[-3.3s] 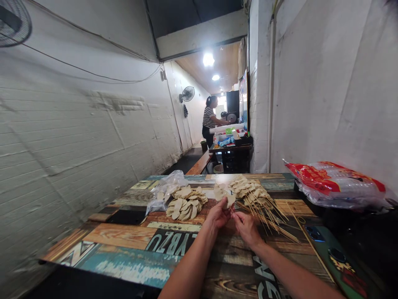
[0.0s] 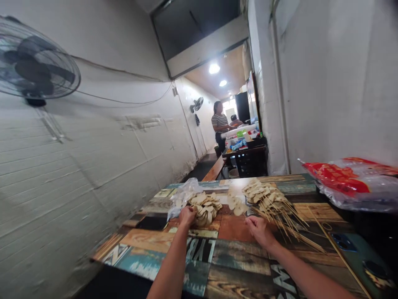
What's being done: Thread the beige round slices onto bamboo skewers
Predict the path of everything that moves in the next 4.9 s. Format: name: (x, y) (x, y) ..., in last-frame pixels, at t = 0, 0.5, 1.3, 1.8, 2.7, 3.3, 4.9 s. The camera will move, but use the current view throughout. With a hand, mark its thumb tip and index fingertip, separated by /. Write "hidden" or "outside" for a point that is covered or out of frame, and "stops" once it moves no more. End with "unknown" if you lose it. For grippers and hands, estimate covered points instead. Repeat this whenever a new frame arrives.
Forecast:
bamboo skewer loaded with beige slices: (237, 203) (238, 205) (232, 212) stops
beige round slice: hidden (202, 196) (211, 196) (217, 196) (216, 196) (219, 195) (220, 198)
left hand: (194, 212)/(194, 211) (205, 196)/(204, 198) unknown
right hand: (247, 218)/(247, 228) (247, 217)/(245, 226) (244, 225)/(243, 233) stops

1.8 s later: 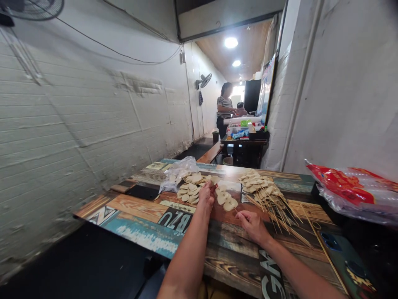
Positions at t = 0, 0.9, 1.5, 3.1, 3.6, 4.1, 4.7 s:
bamboo skewer loaded with beige slices: (227, 200) (227, 201) (228, 199) (226, 198) (227, 199) (227, 197) (240, 186)
beige round slice: (213, 180) (213, 180) (216, 180) (217, 182) (218, 182) (219, 181) (233, 174)
left hand: (211, 179)/(211, 180) (211, 178)/(211, 179) (213, 177)/(213, 179) (216, 180)/(215, 183) (217, 179)/(215, 182) (218, 178)/(218, 181) (240, 188)/(241, 190)
right hand: (238, 214)/(235, 221) (239, 214)/(235, 221) (239, 213)/(235, 220) (238, 212)/(237, 221) (239, 212)/(237, 221) (240, 211)/(236, 219) (245, 205)/(241, 211)

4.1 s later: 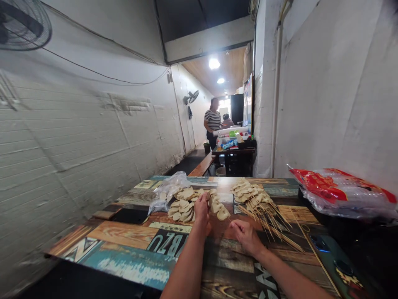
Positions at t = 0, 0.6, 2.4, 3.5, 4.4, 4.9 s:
bamboo skewer loaded with beige slices: (220, 209) (231, 196) (223, 207) (222, 209) (220, 208) (223, 204)
beige round slice: (210, 194) (223, 185) (216, 194) (214, 194) (212, 196) (216, 190)
left hand: (208, 191)/(209, 194) (231, 199)/(232, 201) (214, 192)/(220, 193) (211, 192)/(212, 193) (206, 191)/(206, 194) (213, 199)/(215, 202)
right hand: (232, 223)/(230, 232) (237, 215)/(234, 223) (233, 222)/(231, 230) (232, 223)/(231, 232) (232, 222)/(232, 231) (233, 219)/(231, 228)

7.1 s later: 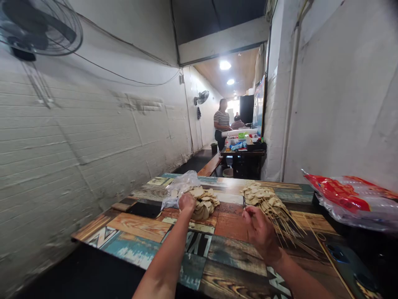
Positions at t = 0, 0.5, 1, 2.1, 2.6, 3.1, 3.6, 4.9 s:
thin bamboo skewer: (244, 202) (240, 207) (248, 208) (231, 213) stops
right hand: (245, 213)/(242, 212) (245, 220)/(243, 223) (247, 220)/(244, 223) (241, 227)/(236, 223) stops

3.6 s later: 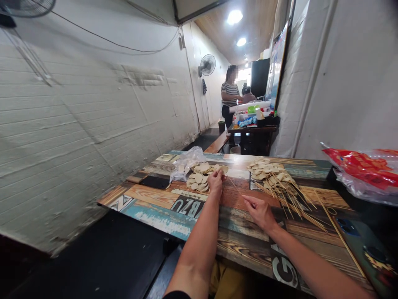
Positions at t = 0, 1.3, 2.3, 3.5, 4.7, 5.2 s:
thin bamboo skewer: (236, 188) (236, 188) (237, 189) (240, 189) (241, 190) (245, 181)
beige round slice: (224, 170) (225, 172) (228, 173) (232, 171) (233, 174) (246, 179)
left hand: (223, 169)/(223, 171) (225, 170)/(225, 172) (227, 171)/(225, 173) (231, 169)/(230, 171) (232, 169)/(231, 172) (245, 176)/(245, 179)
right hand: (246, 201)/(239, 198) (245, 201)/(239, 197) (247, 200)/(241, 200) (248, 197)/(242, 195) (245, 197)/(241, 197) (247, 191)/(245, 194)

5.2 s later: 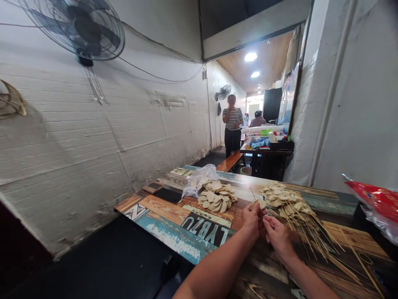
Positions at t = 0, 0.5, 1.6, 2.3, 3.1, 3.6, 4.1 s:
thin bamboo skewer: (259, 206) hidden (256, 207) (252, 212) stops
beige round slice: (261, 204) hidden (258, 212) (254, 217) stops
beige round slice: hidden hidden (210, 196) (241, 194) (237, 192) (238, 193) (241, 193)
left hand: (260, 200)/(259, 203) (229, 193)/(227, 190) (206, 198)/(206, 196) (240, 194)/(238, 193) (238, 191)/(235, 192) (238, 190)/(236, 193) (241, 193)/(241, 194)

